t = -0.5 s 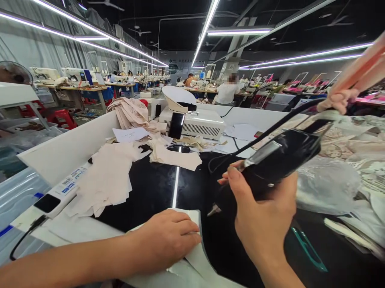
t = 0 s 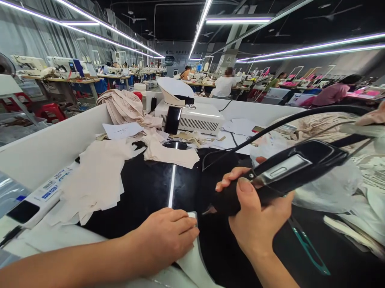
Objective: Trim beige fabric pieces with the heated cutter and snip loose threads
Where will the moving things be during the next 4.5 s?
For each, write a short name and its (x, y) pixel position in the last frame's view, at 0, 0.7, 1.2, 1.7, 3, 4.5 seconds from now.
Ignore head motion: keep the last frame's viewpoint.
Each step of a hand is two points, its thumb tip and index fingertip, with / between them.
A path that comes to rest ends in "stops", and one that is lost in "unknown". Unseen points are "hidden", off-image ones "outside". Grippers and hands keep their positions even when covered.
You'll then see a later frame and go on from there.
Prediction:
black heated cutter: (274, 178) (271, 174) (269, 174) (268, 173) (266, 172) (306, 196)
pale beige fabric piece: (189, 260) (190, 265) (189, 266) (188, 267) (187, 268) (159, 202)
left hand: (193, 238)/(195, 232) (197, 240)/(198, 232) (193, 240)/(197, 232) (191, 237)/(196, 232) (190, 237)/(195, 230) (185, 220)/(189, 216)
right hand: (234, 172)/(254, 163) (230, 173)/(248, 162) (229, 175)/(244, 162) (227, 173)/(242, 162) (223, 171)/(241, 162) (251, 188)/(273, 177)

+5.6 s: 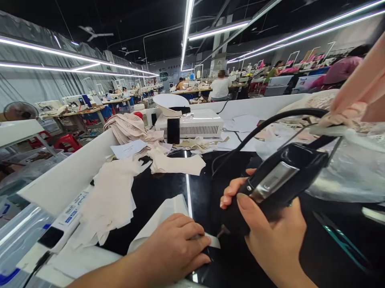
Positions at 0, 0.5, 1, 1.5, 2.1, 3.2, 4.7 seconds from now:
black heated cutter: (274, 184) (277, 185) (277, 185) (285, 191) (306, 197) (270, 179) (279, 190)
pale beige fabric piece: (165, 218) (166, 216) (165, 216) (165, 215) (170, 213) (171, 218) (173, 217)
left hand: (212, 260)/(209, 243) (208, 257)/(208, 244) (209, 258)/(209, 244) (207, 258)/(209, 245) (206, 251)/(207, 250) (209, 256)/(211, 249) (208, 256)/(208, 252)
right hand: (230, 186)/(248, 176) (233, 187)/(249, 181) (231, 188)/(250, 186) (240, 195)/(253, 178) (251, 199)/(266, 182) (224, 183)/(242, 173) (229, 193)/(248, 180)

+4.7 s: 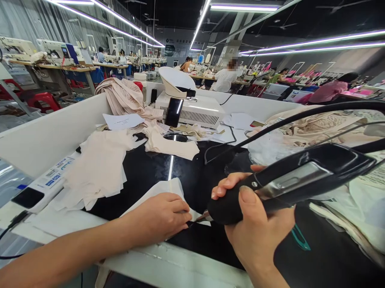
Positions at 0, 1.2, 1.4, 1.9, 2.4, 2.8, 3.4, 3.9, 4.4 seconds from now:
black heated cutter: (289, 182) (299, 183) (287, 171) (276, 163) (257, 162) (253, 164) (252, 169) (249, 175) (265, 177)
pale beige fabric piece: (162, 192) (176, 192) (181, 199) (165, 226) (160, 229) (159, 230) (158, 233) (157, 234) (158, 236)
left hand: (189, 225)/(189, 222) (184, 210)/(189, 209) (175, 200)/(180, 202) (175, 203)/(181, 201) (182, 223)/(192, 204) (179, 223)/(189, 205) (181, 225)/(186, 208) (181, 223)/(195, 203) (178, 220)/(186, 203)
right hand: (235, 179)/(254, 169) (246, 178)/(267, 171) (243, 168)/(259, 169) (241, 164)/(253, 166) (229, 161)/(240, 161) (225, 164)/(237, 163) (222, 168)/(232, 168) (216, 177)/(225, 172) (229, 175)/(238, 173)

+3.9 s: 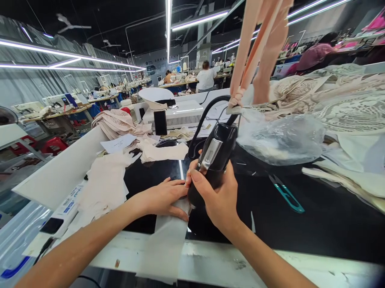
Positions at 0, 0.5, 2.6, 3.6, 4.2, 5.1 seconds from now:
black heated cutter: (213, 158) (223, 156) hidden (190, 137) (194, 138) (201, 140)
pale beige fabric piece: (167, 238) (167, 239) (174, 221) (172, 224) stops
left hand: (188, 222)/(197, 200) (184, 220)/(187, 201) (171, 202)/(178, 199) (170, 202)/(176, 203) (170, 203)/(175, 203) (175, 207)/(178, 207)
right hand: (189, 167)/(199, 162) (197, 163)/(207, 159) unknown

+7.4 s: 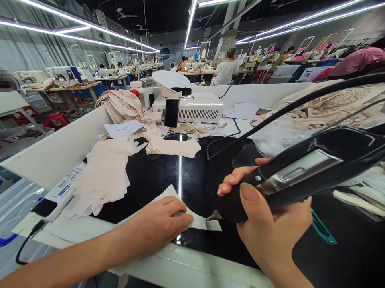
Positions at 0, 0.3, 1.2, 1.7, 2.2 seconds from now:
black heated cutter: (301, 174) (291, 170) (258, 161) (242, 154) (240, 155)
right hand: (239, 177)/(259, 164) (235, 174)/(256, 161) (217, 165)/(233, 159) (207, 159)/(223, 158) (203, 160)/(220, 158)

